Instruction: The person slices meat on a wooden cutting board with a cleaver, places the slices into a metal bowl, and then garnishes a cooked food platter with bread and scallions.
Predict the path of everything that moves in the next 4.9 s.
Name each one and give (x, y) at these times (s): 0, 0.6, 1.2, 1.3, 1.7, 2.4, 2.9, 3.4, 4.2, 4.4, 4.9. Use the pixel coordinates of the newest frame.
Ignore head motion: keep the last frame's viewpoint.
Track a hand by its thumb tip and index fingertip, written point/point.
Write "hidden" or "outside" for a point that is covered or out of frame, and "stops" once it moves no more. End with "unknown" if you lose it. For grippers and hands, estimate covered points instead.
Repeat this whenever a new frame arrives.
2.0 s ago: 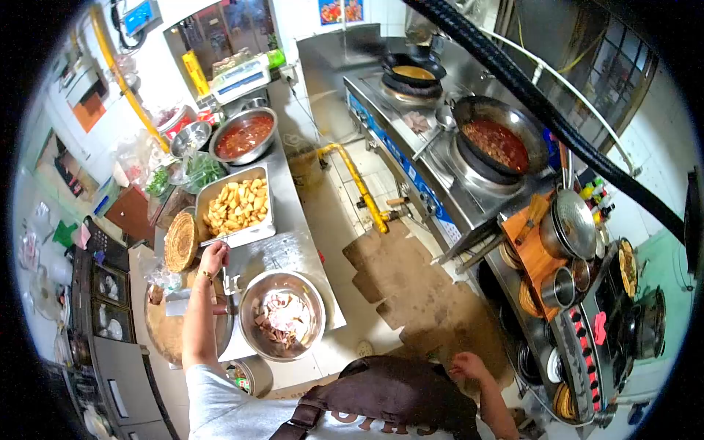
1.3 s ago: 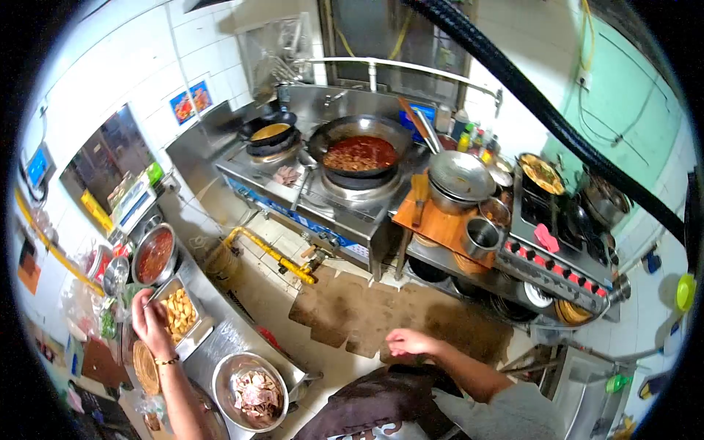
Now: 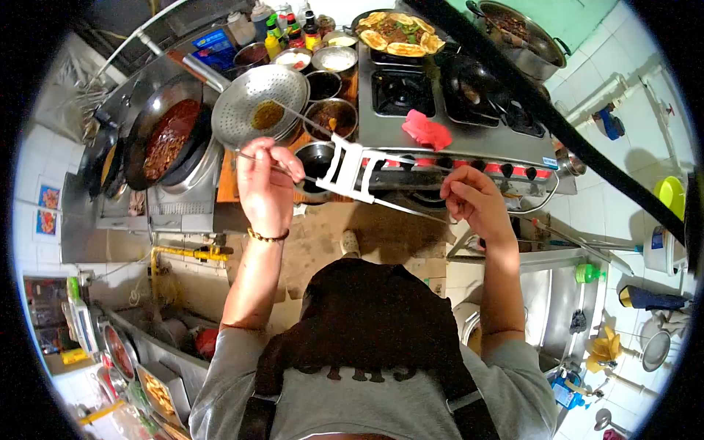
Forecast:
white-handled wire pan lifter: (348, 170) (407, 176) (448, 135) (456, 105) (390, 30) (377, 15) (389, 19) (394, 24) (385, 13) (388, 14) (360, 18)
left hand: (258, 154)/(272, 142) (370, 125)/(392, 133) (396, 102)/(418, 102) (398, 97)/(420, 101) (368, 101)/(380, 101) (324, 117)/(338, 118) (326, 122)/(338, 121) (324, 119)/(337, 121) (307, 135)/(318, 132) (298, 146)/(307, 144) (281, 194)/(290, 188)
right hand: (452, 184)/(447, 183) (425, 146)/(422, 116) (456, 157)/(461, 142) (458, 128)/(464, 115) (383, 31)/(395, 25) (363, 1)/(384, 1) (383, 6)/(404, 16) (393, 17)/(410, 25) (387, 13)/(398, 13) (389, 14)/(400, 14) (406, 6)/outside

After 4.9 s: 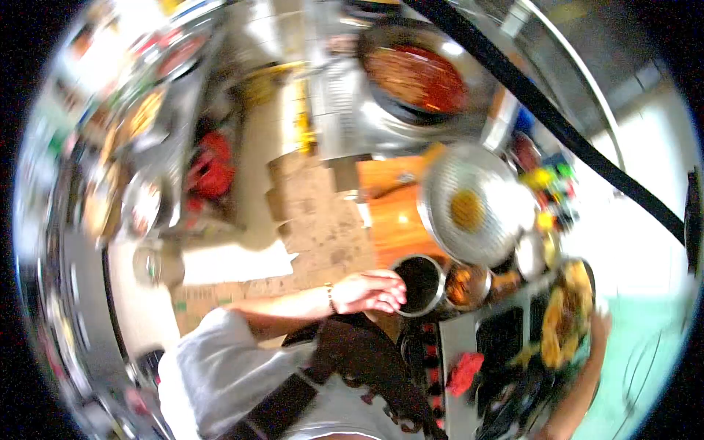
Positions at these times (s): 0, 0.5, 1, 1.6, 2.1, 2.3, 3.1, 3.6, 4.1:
white-handled wire pan lifter: (577, 298) (567, 291) (184, 195) (92, 158) (93, 155) (91, 156) (71, 197) (74, 220) (72, 219)
black pan of stew with flatbreads: (567, 316) (536, 297) (194, 222) (100, 176) (98, 166) (97, 168) (76, 204) (80, 224) (79, 221)
round woven straw basket: hidden (107, 147) (107, 147) (107, 147) (109, 144) (107, 144) (79, 229) hidden hidden
left hand: (392, 280)/(399, 288) (257, 317)/(264, 321) (138, 298)/(140, 297) (96, 194)/(103, 192) (113, 159)/(122, 160) (114, 155)/(118, 155) (89, 244)/(92, 240) (94, 251)/(96, 244) (92, 249)/(97, 242)
right hand: (591, 313)/(597, 305) (581, 287)/(587, 264) (175, 194)/(180, 165) (90, 159)/(91, 143) (90, 157)/(94, 139) (87, 160)/(91, 142) (69, 196)/(69, 185) (74, 218)/(72, 212) (74, 218)/(71, 212)

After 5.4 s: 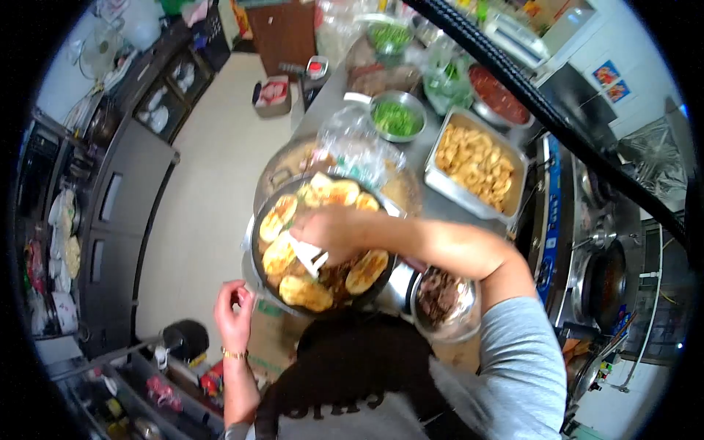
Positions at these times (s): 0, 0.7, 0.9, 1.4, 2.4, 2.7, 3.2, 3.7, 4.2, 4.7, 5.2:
white-handled wire pan lifter: (309, 252) (336, 241) (336, 233) (331, 225) (329, 243) (327, 243) (322, 243) (328, 247) (329, 236) (325, 222) (324, 231)
black pan of stew with flatbreads: (323, 244) (331, 245) (329, 239) (324, 228) (320, 259) (318, 262) (318, 264) (320, 261) (322, 242) (324, 226) (317, 235)
pinch of chopped green herbs: hidden hidden hidden hidden (371, 178) (343, 210) (344, 246) (341, 266) stops
left hand: (259, 296)/(253, 288) (324, 260)/(322, 205) (321, 260)/(322, 204) (322, 262)/(321, 212) (319, 260)/(321, 214) (316, 257)/(317, 214) (319, 258)/(314, 213) (317, 264)/(319, 219) stops
right hand: (322, 256)/(303, 240) (347, 241)/(322, 224) (394, 134)/(389, 125) (394, 126)/(394, 123) (371, 186)/(363, 179) (344, 229)/(339, 223) (346, 247)/(343, 242) (341, 220)/(324, 209) (403, 122)/(404, 108) (404, 117)/(404, 114) (389, 120)/(384, 116)

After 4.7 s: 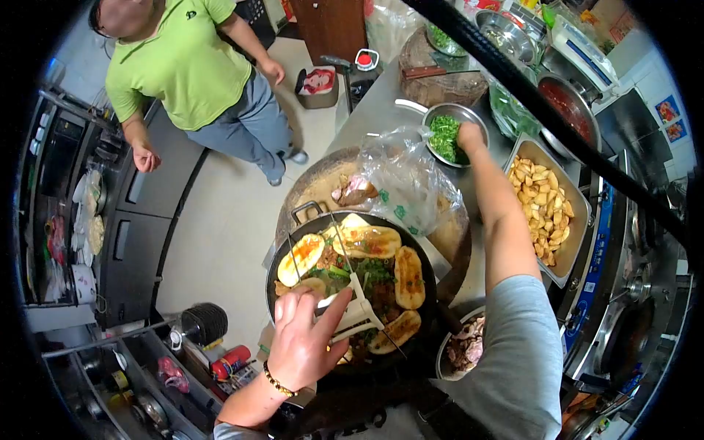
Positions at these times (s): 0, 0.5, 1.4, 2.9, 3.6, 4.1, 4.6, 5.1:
white-handled wire pan lifter: (350, 310) (347, 321) (364, 321) (263, 343) stops
black pan of stew with flatbreads: (351, 291) (340, 306) (352, 321) (260, 298) stops
steel bowl of sliced meat: (465, 344) (465, 344) (465, 344) (478, 349) (458, 404) (425, 412) (368, 401) (286, 371)
left hand: (339, 340)/(342, 293) (334, 340)/(342, 295) (341, 330)/(334, 303) (294, 413)/(298, 409) (362, 424)/(367, 414) (360, 425)/(370, 414) (320, 414)/(325, 407) (272, 409)/(268, 407)
right hand: (463, 133)/(463, 129) (452, 153)/(446, 146) (427, 296)/(422, 278) (472, 378)/(471, 375) (474, 427)/(476, 422) (455, 427)/(456, 417) (407, 429)/(409, 414) (454, 338)/(475, 311)

